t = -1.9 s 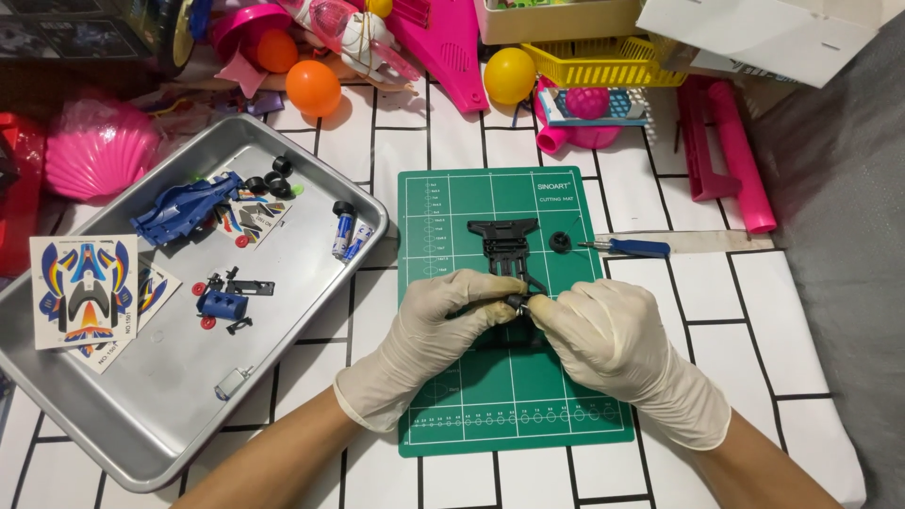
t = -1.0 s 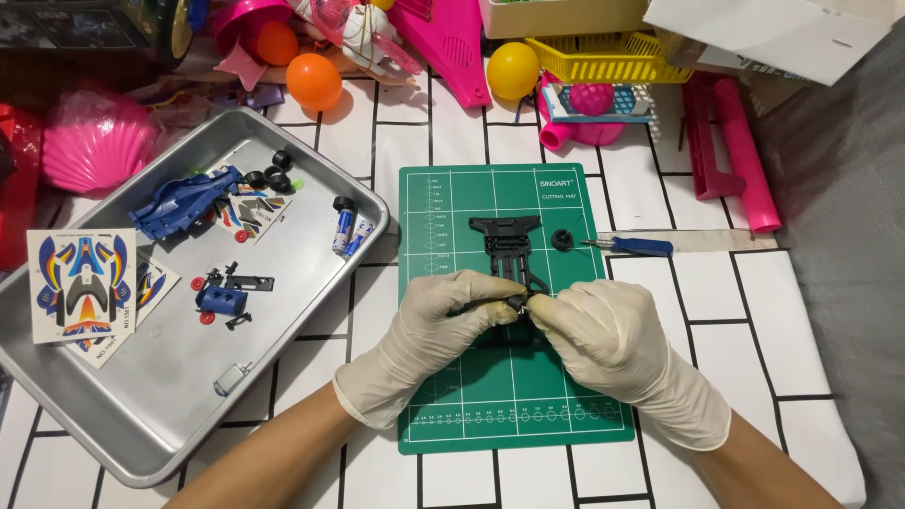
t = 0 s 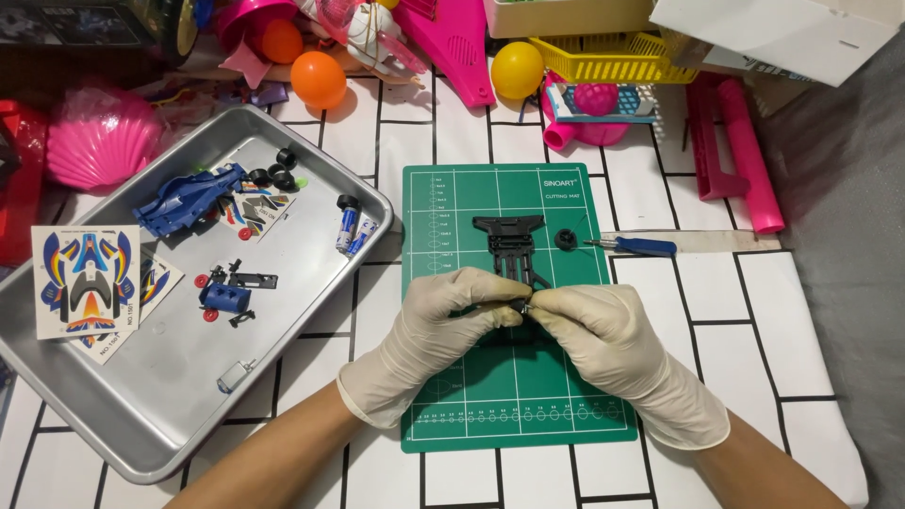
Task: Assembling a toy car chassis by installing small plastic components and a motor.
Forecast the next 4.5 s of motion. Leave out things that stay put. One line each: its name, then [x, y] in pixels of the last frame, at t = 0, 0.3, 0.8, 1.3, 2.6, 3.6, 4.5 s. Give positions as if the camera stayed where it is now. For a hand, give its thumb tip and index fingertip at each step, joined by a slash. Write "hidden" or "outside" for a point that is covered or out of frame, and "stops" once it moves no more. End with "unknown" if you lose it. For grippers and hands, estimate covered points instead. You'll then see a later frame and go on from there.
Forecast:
black rubber tire: [284, 181] [284, 181] [284, 181] [284, 181] [284, 181] hidden [520, 297]
small black wheel hub: [518, 305] [520, 311] hidden hidden [526, 304] [537, 294] [537, 301]
left hand: [526, 308]/[525, 292] [519, 312]/[525, 292] [529, 319]/[532, 297] [519, 322]/[529, 298] [518, 305]/[520, 282] [274, 179]/[286, 158] [517, 304]/[520, 262]
right hand: [540, 306]/[526, 303] [541, 308]/[538, 315] [537, 313]/[528, 313] [536, 317]/[520, 318] [535, 301]/[532, 301] [547, 294]/[547, 297] [546, 301]/[548, 303]

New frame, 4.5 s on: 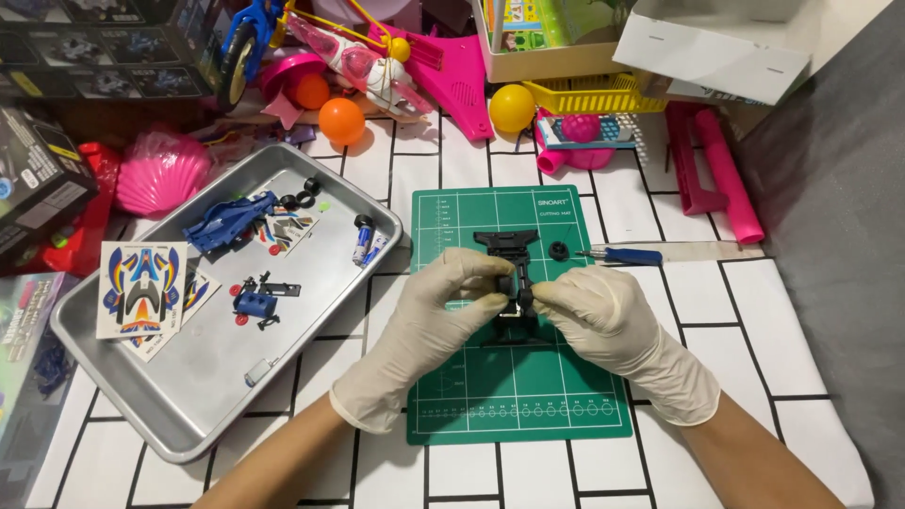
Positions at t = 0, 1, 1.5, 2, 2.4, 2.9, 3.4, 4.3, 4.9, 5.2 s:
black rubber tire: [506, 286] [506, 311] [505, 318] stops
left hand: [507, 297]/[508, 260] [500, 326]/[501, 299] [505, 338]/[501, 306] stops
right hand: [534, 296]/[536, 298] [519, 312]/[523, 309] [517, 322]/[521, 318] stops

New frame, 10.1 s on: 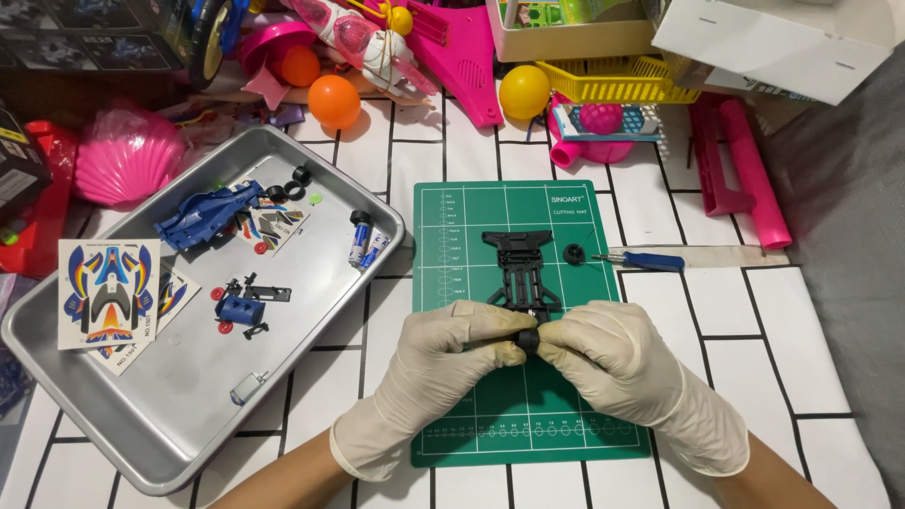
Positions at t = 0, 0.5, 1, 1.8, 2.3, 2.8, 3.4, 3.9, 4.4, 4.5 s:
black rubber tire: [527, 339] [529, 350] [528, 354] [526, 361] [526, 358] [528, 334] [526, 330] [529, 347] stops
left hand: [524, 359]/[524, 323] [525, 373]/[521, 337] [525, 380]/[521, 340] [528, 385]/[523, 346] [526, 383]/[525, 341] [518, 356]/[519, 318] [514, 349]/[517, 313] [522, 364]/[516, 342] [531, 375]/[526, 305] [525, 361]/[525, 324]
right hand: [534, 346]/[540, 343] [537, 355]/[542, 356] [538, 358]/[542, 359] [534, 361]/[539, 365] [531, 359]/[539, 362] [532, 336]/[538, 332] [538, 338]/[545, 327] [536, 344]/[541, 340] stops

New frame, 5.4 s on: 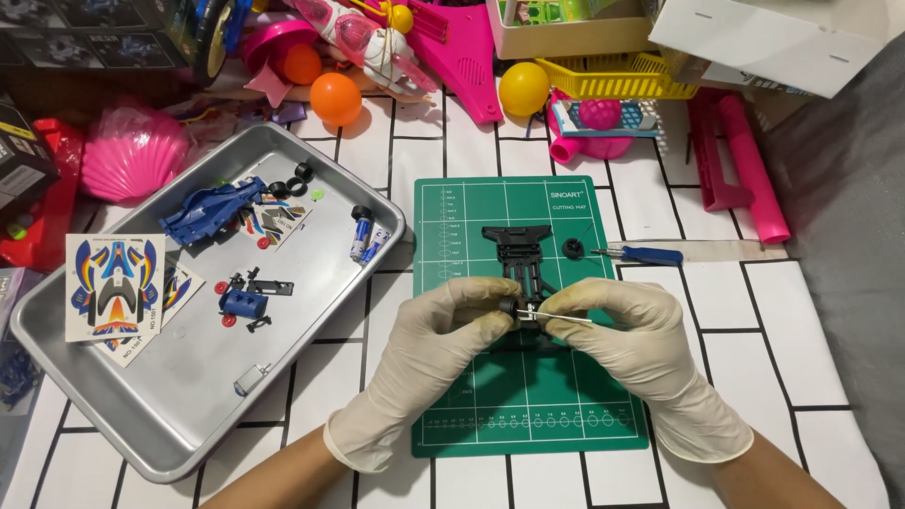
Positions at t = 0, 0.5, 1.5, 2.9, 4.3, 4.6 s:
black rubber tire: [508, 310] [613, 236] [583, 225] stops
thin metal axle: [556, 317] [636, 239] [598, 218] [595, 209] stops
left hand: [507, 321]/[514, 288] [508, 322]/[517, 295] [499, 317]/[516, 302] [485, 296]/[487, 274] [448, 302]/[448, 279] [224, 262]/[227, 237]
right hand: [547, 329]/[550, 312] [650, 238]/[658, 229] [593, 213]/[593, 203] [583, 262]/[579, 258] [536, 313]/[533, 309] [538, 312]/[534, 310]

